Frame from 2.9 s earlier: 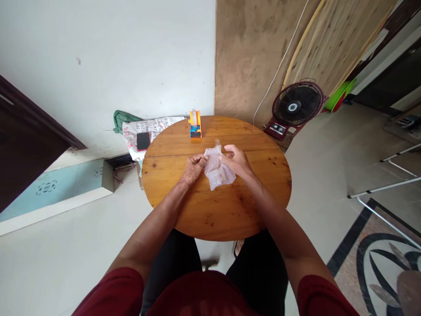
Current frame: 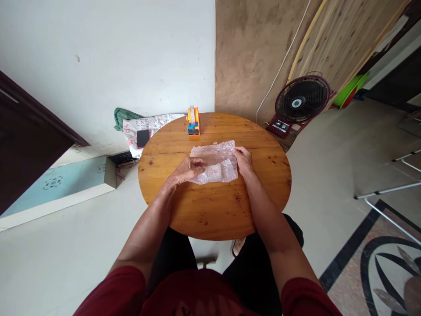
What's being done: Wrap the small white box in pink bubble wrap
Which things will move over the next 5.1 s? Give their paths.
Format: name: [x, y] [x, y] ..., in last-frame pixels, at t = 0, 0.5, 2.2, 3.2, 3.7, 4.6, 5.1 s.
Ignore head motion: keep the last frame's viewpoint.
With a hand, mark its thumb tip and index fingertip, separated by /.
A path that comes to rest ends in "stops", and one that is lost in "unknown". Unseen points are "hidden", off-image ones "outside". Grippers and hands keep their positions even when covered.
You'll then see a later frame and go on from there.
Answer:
pink bubble wrap sheet: [214, 163] [211, 170] [211, 170] [206, 174] [205, 174] [209, 172] [208, 173]
small white box with red logo: [214, 173] [214, 173] [214, 173] [214, 173] [218, 171] [226, 168] [247, 161]
left hand: [204, 171]/[208, 169] [209, 194]/[217, 194] [220, 187]/[211, 157] [220, 187]/[213, 157] [217, 182]/[216, 162] [220, 190]/[213, 161] [224, 193]/[217, 170]
right hand: [233, 149]/[233, 150] [233, 150]/[233, 150] [232, 152]/[231, 150] [231, 148]/[232, 144] [213, 175]/[209, 177] [230, 172]/[229, 169] [251, 164]/[245, 156]

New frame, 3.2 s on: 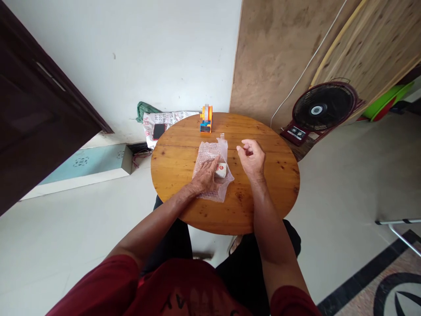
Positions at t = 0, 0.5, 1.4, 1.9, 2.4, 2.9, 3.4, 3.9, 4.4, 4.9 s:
small white box with red logo: [221, 170] [225, 169] [232, 166] [254, 163] stops
left hand: [224, 184]/[220, 154] [221, 179]/[223, 159] [224, 187]/[220, 159] [227, 190]/[223, 168] [226, 183]/[223, 167] [227, 190]/[223, 167] [218, 174]/[214, 162] [213, 170]/[209, 159] [212, 174]/[214, 163] [223, 188]/[225, 169]
right hand: [239, 147]/[240, 143] [218, 170]/[214, 172] [235, 171]/[235, 167] [257, 166]/[253, 157] [207, 177]/[201, 170] [221, 168]/[222, 156] [225, 180]/[222, 159] [227, 175]/[226, 158] [226, 175]/[228, 162] [226, 176]/[227, 163]

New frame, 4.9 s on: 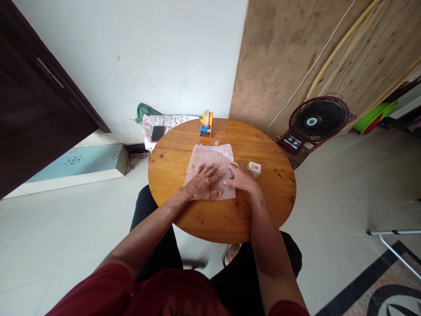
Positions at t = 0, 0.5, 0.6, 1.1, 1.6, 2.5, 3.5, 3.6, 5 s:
small white box with red logo: [254, 169] [254, 169] [254, 169] [254, 169] [253, 169] hidden [212, 169] stops
right hand: [224, 181]/[225, 169] [227, 182]/[226, 169] [227, 181]/[226, 169] [228, 176]/[225, 166] [251, 173]/[254, 160] unknown

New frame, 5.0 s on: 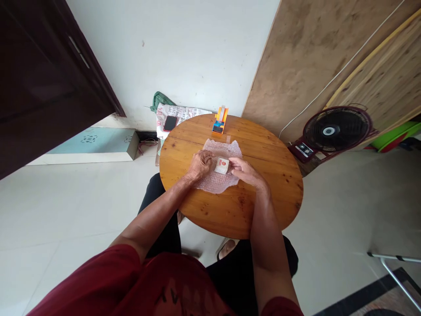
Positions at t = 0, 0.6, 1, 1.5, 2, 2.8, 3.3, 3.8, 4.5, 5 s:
pink bubble wrap sheet: [218, 168] [217, 167] [219, 163] [226, 159] stops
left hand: [208, 160]/[215, 157] [208, 194]/[210, 190] [211, 184]/[210, 188] [218, 157]/[218, 160] [218, 158]/[217, 159] [223, 164]/[220, 163] stops
right hand: [232, 172]/[226, 161] [236, 168]/[227, 164] [235, 166]/[228, 164] [234, 164]/[230, 161] [232, 162]/[233, 166] [234, 166]/[236, 170] [231, 164]/[231, 163] [231, 163]/[231, 167] [231, 166]/[225, 168] [225, 167]/[224, 168]

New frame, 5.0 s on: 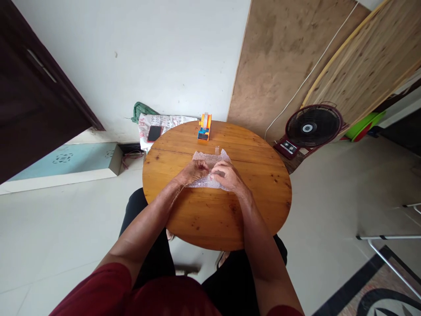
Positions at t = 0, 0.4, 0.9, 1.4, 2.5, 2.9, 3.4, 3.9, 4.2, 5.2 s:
pink bubble wrap sheet: [210, 169] [208, 172] [209, 172] [209, 172] [218, 170] [218, 171] [221, 171] [221, 170] stops
left hand: [209, 174]/[207, 173] [203, 170]/[202, 170] [198, 179]/[189, 172] [202, 178]/[198, 176] [211, 173]/[210, 174] [211, 177]/[213, 177] [214, 178]/[215, 179] [216, 178]/[216, 179] stops
right hand: [213, 175]/[211, 176] [213, 175]/[212, 177] [212, 175]/[212, 178] [212, 175]/[211, 177] [211, 175]/[210, 175] [219, 175]/[214, 171] [228, 175]/[228, 173] [226, 173]/[231, 178] [228, 178]/[230, 181] [223, 172]/[227, 168]

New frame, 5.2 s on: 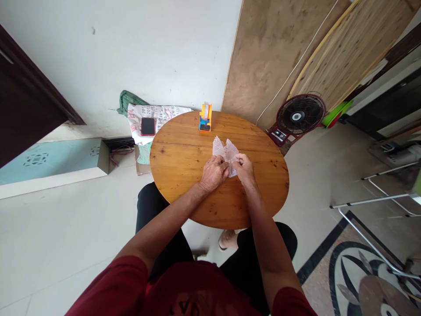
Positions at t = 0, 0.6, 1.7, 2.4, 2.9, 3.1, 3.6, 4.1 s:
right hand: [232, 161]/[233, 157] [228, 164]/[233, 152] [231, 168]/[229, 163] [224, 184]/[224, 166] [226, 183]/[227, 164] [225, 186]/[224, 166] [239, 172]/[233, 167] [227, 151]/[229, 154]

